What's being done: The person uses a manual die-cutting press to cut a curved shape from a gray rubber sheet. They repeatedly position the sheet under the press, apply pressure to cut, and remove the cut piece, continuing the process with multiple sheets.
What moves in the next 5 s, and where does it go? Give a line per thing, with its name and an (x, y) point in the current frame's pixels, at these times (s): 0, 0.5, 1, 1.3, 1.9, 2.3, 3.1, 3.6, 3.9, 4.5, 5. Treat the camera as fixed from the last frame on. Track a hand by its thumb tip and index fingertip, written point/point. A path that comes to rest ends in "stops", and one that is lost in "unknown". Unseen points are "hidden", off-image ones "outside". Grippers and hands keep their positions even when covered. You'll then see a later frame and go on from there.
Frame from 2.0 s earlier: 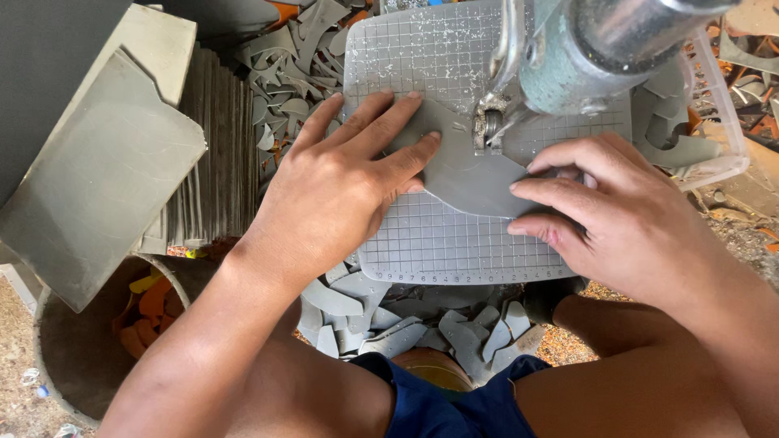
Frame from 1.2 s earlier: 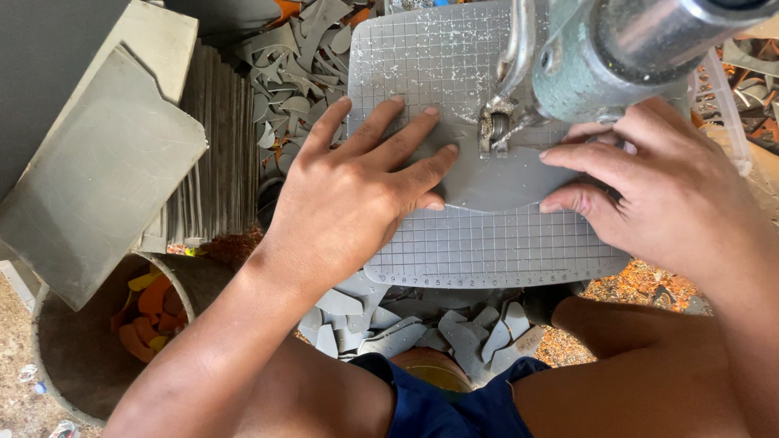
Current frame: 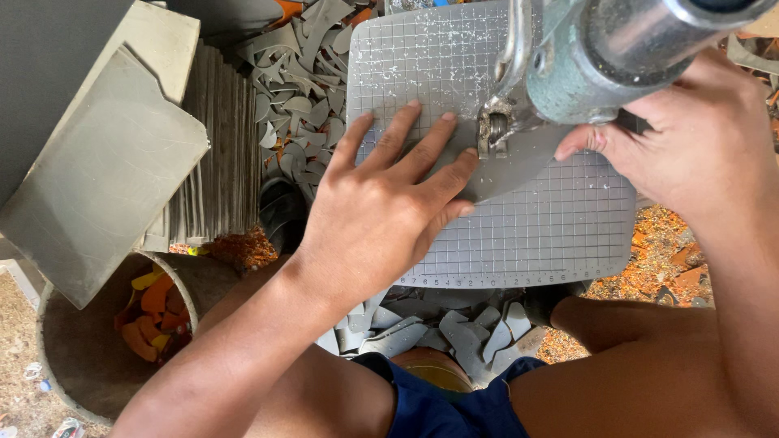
curved gray rubber piece: (505, 158) (506, 153) (477, 164) (476, 164) (485, 157) (486, 144) (481, 127) (482, 131) (480, 132) (475, 125) (468, 118)
left hand: (467, 213)/(466, 158) (479, 210)/(465, 156) (438, 239)/(444, 182) (432, 235)/(442, 186) (467, 241)/(456, 187) (485, 236)/(466, 186) (518, 222)/(481, 174) (444, 235)/(450, 176) (441, 237)/(452, 182) stops
right hand: (558, 153)/(576, 96) (571, 101)/(582, 75) (504, 214)/(522, 172) (505, 218)/(526, 172) (513, 186)/(532, 149) (520, 171)/(533, 137) (529, 136)/(536, 114) (479, 230)/(511, 199) (486, 221)/(514, 198) (506, 205)/(526, 183) (515, 189)/(529, 168)

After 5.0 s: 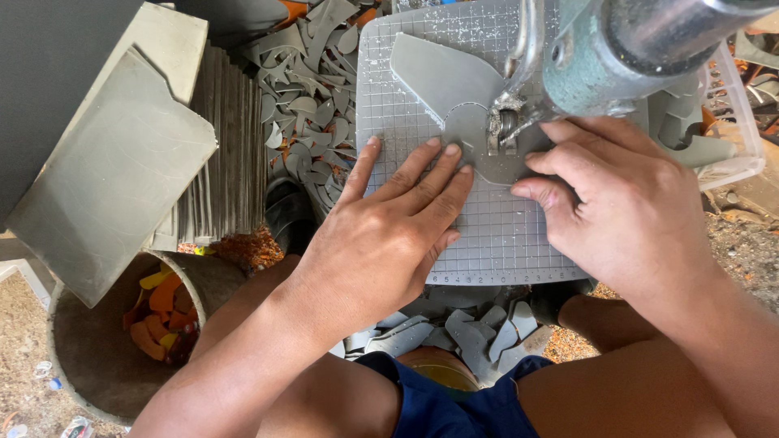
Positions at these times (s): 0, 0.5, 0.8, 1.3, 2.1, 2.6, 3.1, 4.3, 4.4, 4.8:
curved gray rubber piece: (477, 109) (473, 100) (474, 94) (472, 90) (474, 74) (462, 33) hidden hidden hidden hidden
small gray rubber offcut: hidden hidden hidden hidden (463, 104) (466, 78) (416, 100) hidden hidden hidden
left hand: (451, 235)/(463, 175) (455, 236)/(464, 163) (457, 233)/(466, 160) (461, 230)/(471, 156) (461, 218)/(469, 143) (460, 189)/(459, 105) (400, 112)/(396, 100) (320, 152)/(293, 125) (322, 154)/(295, 127) (323, 163)/(298, 135)
right hand: (525, 182)/(540, 160) (527, 170)/(545, 153) (530, 159)/(544, 144) (541, 149)/(554, 132) (533, 131)/(548, 117) (554, 99)/(564, 79) (637, 39)/(656, 23) (499, 285)/(482, 271) (519, 266)/(506, 248) (472, 284)/(473, 275)

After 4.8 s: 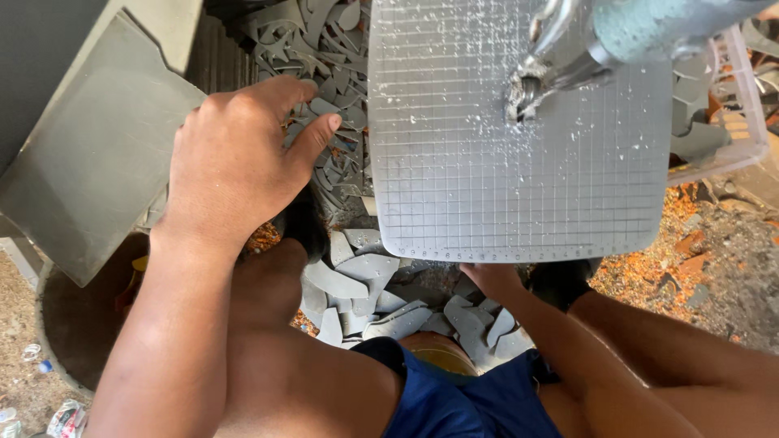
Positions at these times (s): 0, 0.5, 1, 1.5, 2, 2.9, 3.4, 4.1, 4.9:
curved gray rubber piece: hidden (444, 368) (509, 156) (494, 140) (497, 140) (517, 134) (528, 126) (536, 116) (509, 126)
left hand: (332, 124)/(306, 94) (354, 114)/(328, 85) (457, 223)/(465, 169) (406, 151)/(459, 118) (398, 146)/(462, 107) (457, 174)/(470, 131) (474, 179)/(483, 137) (497, 180)/(502, 135) (458, 209)/(471, 170)
right hand: (468, 269)/(470, 260) (478, 361)/(423, 346) (557, 188)/(581, 165) (545, 200)/(544, 176) (531, 205)/(535, 179) (576, 149)/(598, 104) (579, 121)/(619, 50) (607, 37)/(608, 28) (534, 190)/(558, 138)

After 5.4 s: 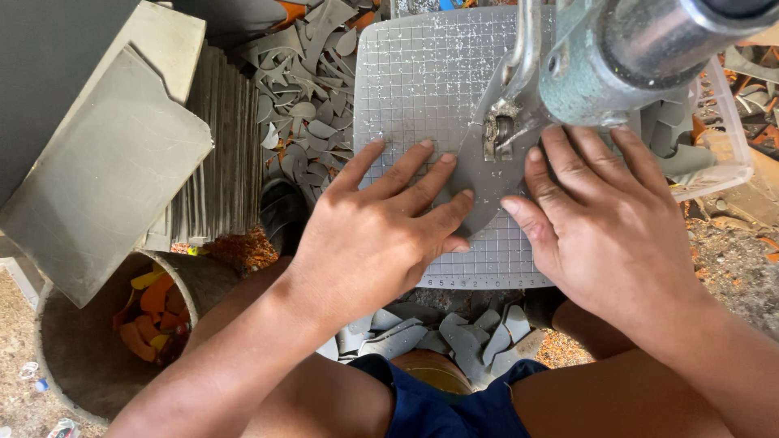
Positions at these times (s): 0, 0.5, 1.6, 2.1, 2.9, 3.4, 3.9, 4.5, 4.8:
curved gray rubber piece: (489, 158) (493, 143) (485, 119) (488, 125) (481, 118) (474, 113) (472, 108) (465, 103) (463, 100)
left hand: (463, 250)/(463, 201) (491, 244)/(481, 191) (528, 217)/(479, 184) (459, 241)/(454, 157) (464, 247)/(465, 165) (466, 249)/(465, 163) (468, 249)/(469, 164) (470, 247)/(467, 159) (472, 244)/(471, 158)
right hand: (512, 202)/(536, 164) (526, 177)/(542, 143) (531, 192)/(539, 166) (491, 222)/(531, 189) (514, 204)/(545, 170) (514, 190)/(544, 146) (518, 179)/(548, 166) (534, 156)/(536, 148) (530, 153)/(533, 122)

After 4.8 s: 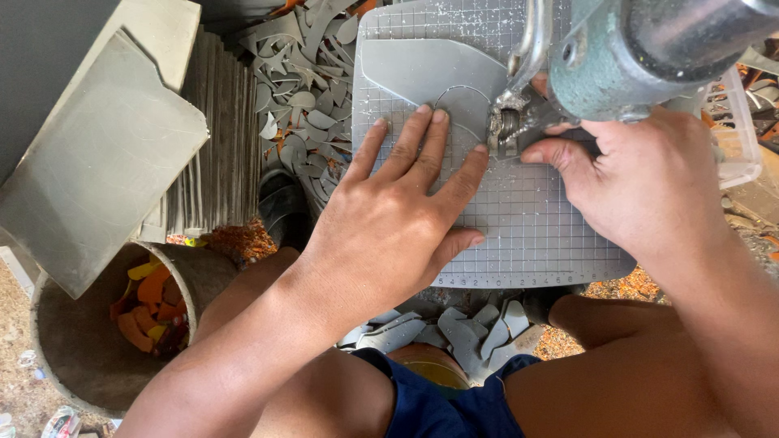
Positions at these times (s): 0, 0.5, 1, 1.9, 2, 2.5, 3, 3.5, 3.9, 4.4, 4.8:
curved gray rubber piece: hidden hidden hidden hidden hidden hidden hidden hidden hidden (472, 340) (681, 208)
small gray rubber offcut: hidden (462, 109) (462, 104) (402, 72) (335, 49) hidden hidden hidden hidden hidden hidden
left hand: (476, 240)/(475, 152) (474, 236)/(467, 150) (474, 233)/(467, 149) (393, 87)/(384, 48) (349, 65)/outside (268, 113)/(257, 117) (281, 130)/(260, 126) (299, 136)/(278, 128) (308, 140)/(286, 132) (318, 150)/(299, 136) (383, 183)/(363, 155)
right hand: (536, 148)/(540, 116) (527, 146)/(547, 91) (558, 126)/(555, 98) (572, 104)/(586, 88) (560, 152)/(568, 140) (473, 270)/(479, 278) (454, 258)/(458, 259) (489, 253)/(473, 255) (486, 247)/(483, 252) (518, 352)/(510, 336) (600, 312)/(604, 256)

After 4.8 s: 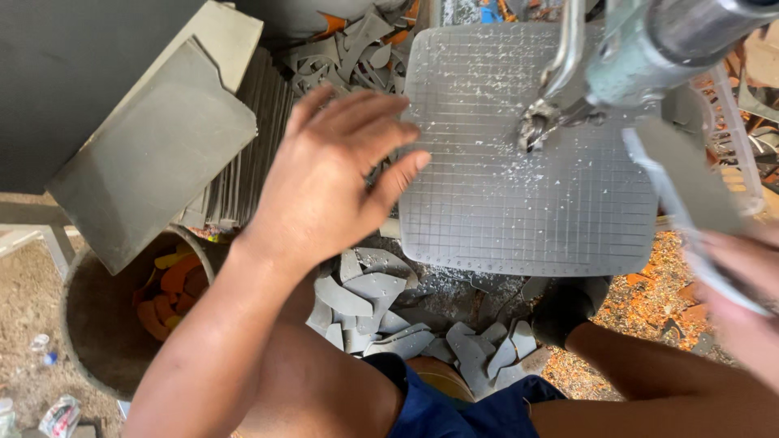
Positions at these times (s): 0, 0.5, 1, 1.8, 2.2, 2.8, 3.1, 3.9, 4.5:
curved gray rubber piece: (694, 201) (553, 204) (548, 167) (547, 165) (542, 162) stops
left hand: (424, 164)/(407, 139) (495, 260)/(480, 209) (500, 221)/(484, 188) (505, 216)/(491, 185) (486, 202)/(472, 171) (472, 174)/(459, 143) (471, 160)/(451, 120) (470, 133)/(447, 120) (500, 215)/(478, 140)
right hand: (616, 297)/(621, 245) (605, 239)/(597, 179) (592, 188)/(578, 145) (608, 161)/(590, 138) (594, 184)/(591, 141) (574, 191)/(595, 144) (562, 196)/(592, 148) (552, 212)/(583, 162) (576, 228)/(588, 185)

